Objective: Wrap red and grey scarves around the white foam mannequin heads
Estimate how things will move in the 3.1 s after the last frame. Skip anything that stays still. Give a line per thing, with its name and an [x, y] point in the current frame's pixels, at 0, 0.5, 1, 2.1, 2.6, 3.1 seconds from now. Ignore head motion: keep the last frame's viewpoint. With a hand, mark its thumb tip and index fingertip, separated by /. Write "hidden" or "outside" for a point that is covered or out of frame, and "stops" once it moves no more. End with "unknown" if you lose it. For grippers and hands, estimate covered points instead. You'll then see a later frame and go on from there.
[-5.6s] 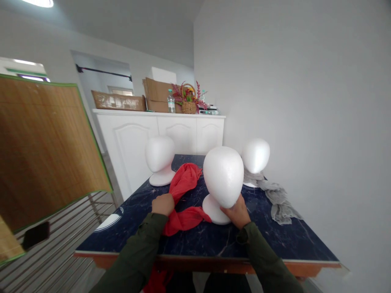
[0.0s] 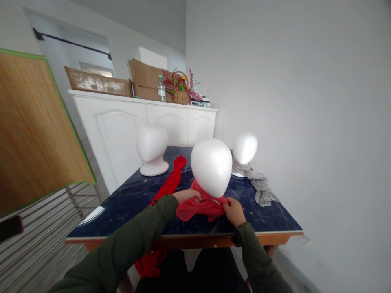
white foam mannequin head: [211, 172] [200, 176] [189, 178] [259, 169] [258, 168] [255, 168]
coral red sheer scarf: [205, 207] [199, 218] [194, 220] [247, 195] [252, 192] [254, 196]
left hand: [203, 199]/[198, 197] [198, 213]/[198, 215] [200, 247]/[203, 258] [253, 190]/[243, 170] [256, 218]/[257, 204] [170, 201]/[165, 191]
right hand: [225, 203]/[223, 206] [213, 199]/[214, 199] [213, 199]/[213, 199] [257, 188]/[258, 180] [247, 197]/[269, 190] [260, 201]/[269, 190]

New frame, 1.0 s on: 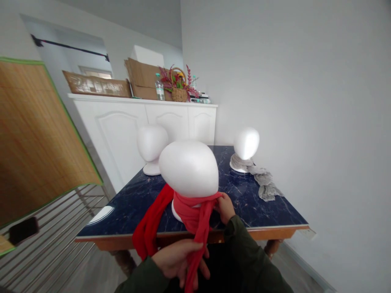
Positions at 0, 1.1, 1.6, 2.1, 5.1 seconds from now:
white foam mannequin head: [189, 177] [261, 164] stops
coral red sheer scarf: [197, 217] [248, 191] [253, 188] [257, 192] [257, 192]
white foam mannequin head: [152, 146] [152, 146] [152, 146] [152, 146] [195, 188]
deep red scarf: [153, 216] [153, 216] [153, 216] [172, 185] [202, 233]
left hand: [203, 244]/[207, 254] [256, 186]/[246, 166] [259, 213]/[260, 200] [173, 199]/[168, 190] [180, 195]/[182, 185]
right hand: [216, 196]/[215, 196] [260, 184]/[261, 175] [250, 192]/[273, 185] [263, 196]/[273, 184] [212, 194]/[209, 192]

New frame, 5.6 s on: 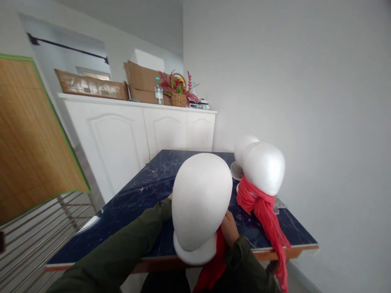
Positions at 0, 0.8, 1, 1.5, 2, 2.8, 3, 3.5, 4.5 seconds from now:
deep red scarf: [213, 262] [216, 257] [215, 258] [214, 254] [197, 248] [196, 242] [196, 242] [197, 253] [209, 250]
right hand: [215, 212]/[209, 208] [208, 223]/[213, 202] [212, 230]/[218, 208] [215, 231]/[214, 231] [198, 239]/[201, 238] [216, 228]/[216, 228] [213, 235]/[214, 232] [218, 241]/[215, 235] [236, 256]/[243, 250]

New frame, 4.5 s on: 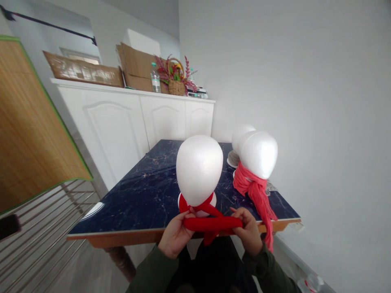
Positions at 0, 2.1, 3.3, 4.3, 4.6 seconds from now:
white foam mannequin head: [199, 174] [270, 190] [275, 193] stops
deep red scarf: [208, 221] [262, 232] [260, 228] stops
left hand: [191, 213]/[192, 206] [256, 224]/[246, 194] [187, 208]/[193, 200] stops
right hand: [230, 225]/[236, 220] [268, 214]/[272, 199] [192, 206]/[187, 197] stops

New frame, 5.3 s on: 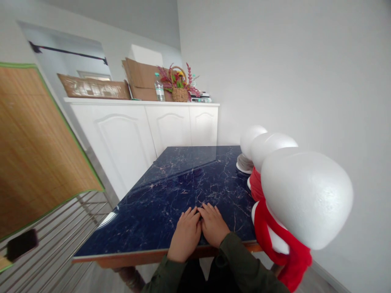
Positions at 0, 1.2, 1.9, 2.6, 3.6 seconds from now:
white foam mannequin head: [299, 203] [265, 192] [199, 162] stops
deep red scarf: [287, 250] [261, 269] [208, 197] [202, 204] [182, 197]
left hand: [198, 221]/[202, 212] [250, 226]/[244, 199] [198, 184]/[192, 171] [204, 191]/[203, 193] [167, 182]/[165, 179]
right hand: [204, 219]/[197, 208] [253, 218]/[247, 206] [212, 179]/[211, 173] [206, 189]/[207, 194] [216, 174]/[217, 174]

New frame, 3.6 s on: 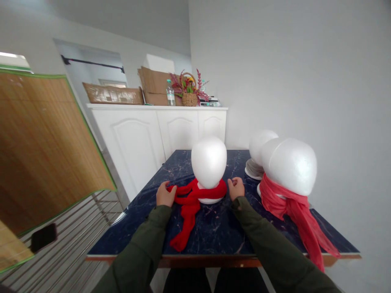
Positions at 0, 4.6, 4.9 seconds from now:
white foam mannequin head: [209, 168] [173, 147] [163, 153]
deep red scarf: [191, 201] [164, 209] [159, 205]
left hand: [176, 186]/[174, 182] [173, 232]/[178, 223] [172, 244]/[179, 227]
right hand: [226, 180]/[226, 179] [166, 164]/[182, 155] [159, 166]/[175, 157]

